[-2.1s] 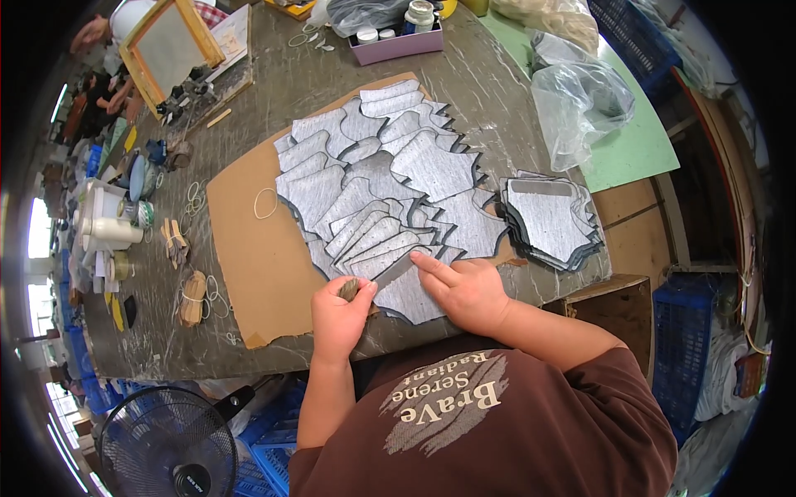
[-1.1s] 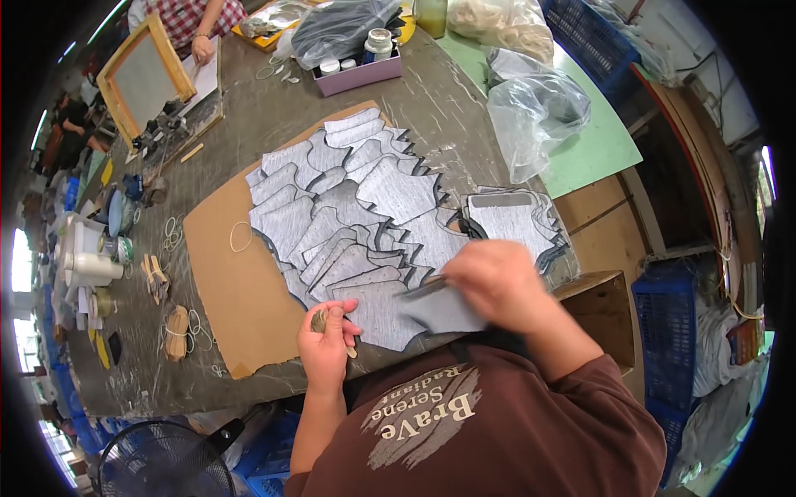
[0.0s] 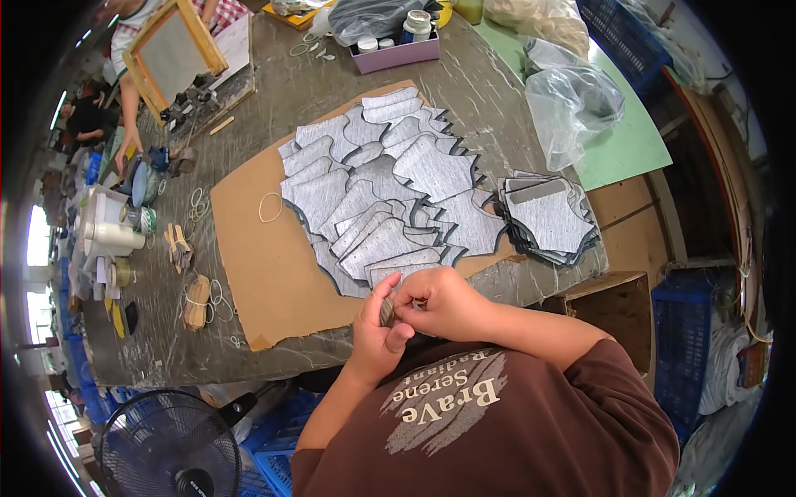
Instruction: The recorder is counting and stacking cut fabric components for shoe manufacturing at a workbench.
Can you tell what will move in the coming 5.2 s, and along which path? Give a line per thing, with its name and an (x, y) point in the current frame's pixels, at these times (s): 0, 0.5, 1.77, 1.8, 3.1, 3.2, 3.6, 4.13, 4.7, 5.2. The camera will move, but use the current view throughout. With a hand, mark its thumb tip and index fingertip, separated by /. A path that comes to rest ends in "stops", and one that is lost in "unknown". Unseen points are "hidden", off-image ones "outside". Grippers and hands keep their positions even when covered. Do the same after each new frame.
bundle of adhesive strips: (387, 312) (382, 318) (361, 293) (362, 293) (360, 296) (354, 298) (381, 303) (379, 312) (353, 323) (349, 301)
grey fabric shoe piece: (396, 276) (396, 276) (396, 276) (396, 276) (542, 226) stops
dark grey adhesive strip: hidden (425, 324) (410, 280) (409, 280) (533, 195) stops
left hand: (408, 335)/(392, 278) (401, 304)/(394, 293) (384, 288)/(382, 288) (384, 288)/(381, 289) (370, 286)/(366, 282) (366, 288)/(360, 281) (405, 335)/(382, 265) (391, 329)/(394, 280) (377, 306)/(371, 303) (371, 291)/(371, 291)
right hand: (402, 312)/(403, 312) (413, 301)/(412, 308) (455, 305)/(438, 292) (455, 305)/(438, 293) (568, 198)/(572, 192) (566, 196)/(571, 185) (398, 312)/(397, 309) (396, 315)/(396, 318) (434, 262)/(435, 266) (441, 291)/(426, 280)

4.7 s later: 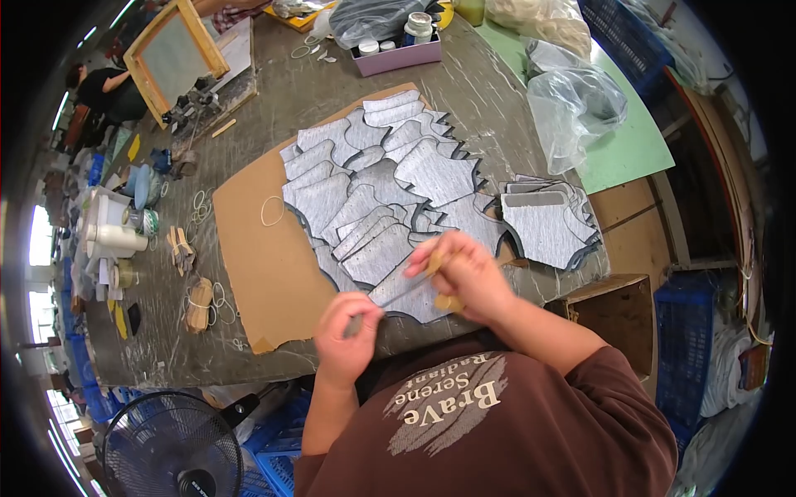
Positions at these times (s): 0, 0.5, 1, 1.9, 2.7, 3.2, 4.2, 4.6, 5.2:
bundle of adhesive strips: (353, 327) (350, 304) (351, 305) (351, 318) (383, 303) (389, 307) (372, 322) (358, 268) (329, 312)
grey fabric shoe piece: (413, 296) (413, 296) (413, 296) (418, 296) (538, 224) stops
dark grey adhesive strip: (400, 291) (399, 276) (400, 275) (405, 281) (524, 197) stops
dark grey adhesive strip: hidden hidden hidden hidden hidden hidden (423, 332) (412, 260) (380, 293)
tan backing paper scraps: (440, 281) hidden hidden (449, 278) hidden hidden (429, 325) (467, 255) hidden
left hand: (377, 310)/(372, 307) (372, 294)/(372, 295) (373, 293)/(373, 294) (373, 306)/(368, 305) (375, 331)/(387, 264) (410, 341)/(380, 260) (399, 311)/(390, 294) (380, 268)/(380, 268) (350, 305)/(349, 304)
right hand: (434, 266)/(435, 270) (441, 294)/(427, 284) (440, 295)/(426, 285) (431, 284)/(432, 261) (449, 289)/(445, 279) (401, 310)/(403, 309) (399, 303)/(401, 310) (468, 227)/(470, 233) (428, 306)/(404, 292)

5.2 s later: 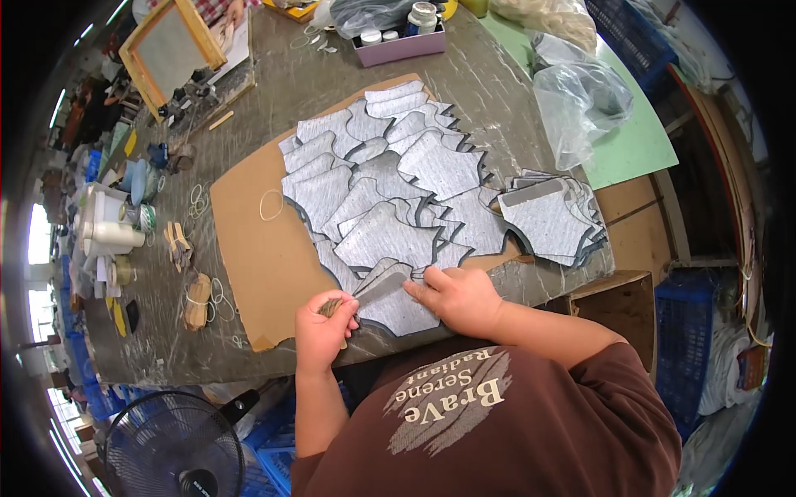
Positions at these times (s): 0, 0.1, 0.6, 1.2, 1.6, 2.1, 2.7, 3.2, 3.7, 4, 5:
bundle of adhesive strips: (331, 307) (332, 306) (335, 304) (339, 321) (348, 311) (345, 272) (315, 276) (497, 230) (479, 235) (488, 244) hidden
stack of grey fabric pieces: (553, 220) (553, 220) (553, 220) (553, 220) (553, 220) (553, 220) (553, 220) (543, 221) (532, 222) (534, 220) (561, 223)
grey fabric shoe piece: (400, 306) (400, 306) (400, 306) (406, 308) (410, 317) (549, 219) (543, 218) (535, 222) (521, 230) (524, 236) hidden
dark grey adhesive strip: (382, 287) (383, 286) (381, 286) (390, 289) (400, 293) (543, 186) (537, 186) (537, 190) (525, 196) (529, 212) hidden
left hand: (352, 300)/(351, 299) (354, 302)/(353, 301) (357, 298)/(356, 300) (362, 311)/(357, 309) (373, 304)/(372, 304) (357, 260)/(353, 257) (338, 257)/(340, 252) (527, 233)/(504, 228) (511, 236)/(491, 228) (516, 246)/(500, 232) (537, 237)/(542, 193)
right hand: (432, 301)/(407, 287) (433, 302)/(408, 287) (429, 297)/(414, 286) (419, 292)/(417, 269) (434, 307)/(437, 306) (583, 198)/(588, 195) (631, 282)/(630, 282) (562, 216)/(586, 197) (549, 220)/(565, 201) (535, 264)/(548, 226) (567, 265)/(575, 197)

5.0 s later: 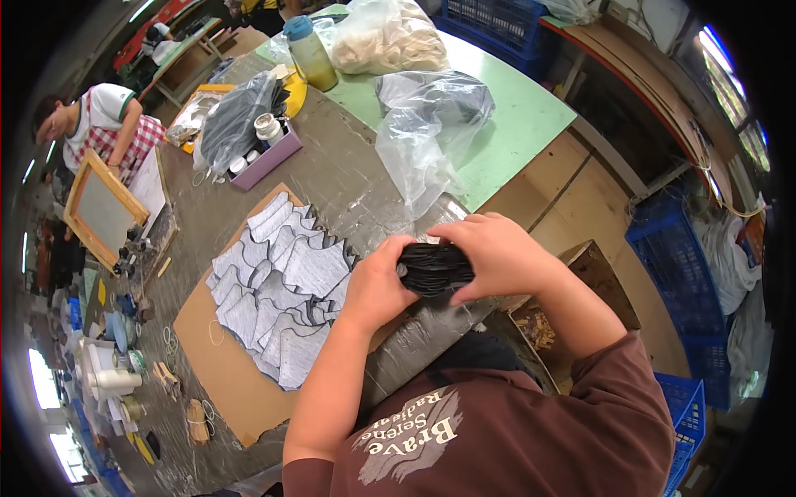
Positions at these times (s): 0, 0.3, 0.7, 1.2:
stack of grey fabric pieces: (434, 267) (453, 269) (432, 259) (420, 275)
left hand: (426, 285)/(413, 244) (437, 297)/(420, 250) (438, 305)/(421, 260) (433, 311)/(420, 265)
right hand: (463, 299)/(442, 234) (467, 302)/(488, 213) (440, 296)/(451, 235) (438, 295)/(444, 240)

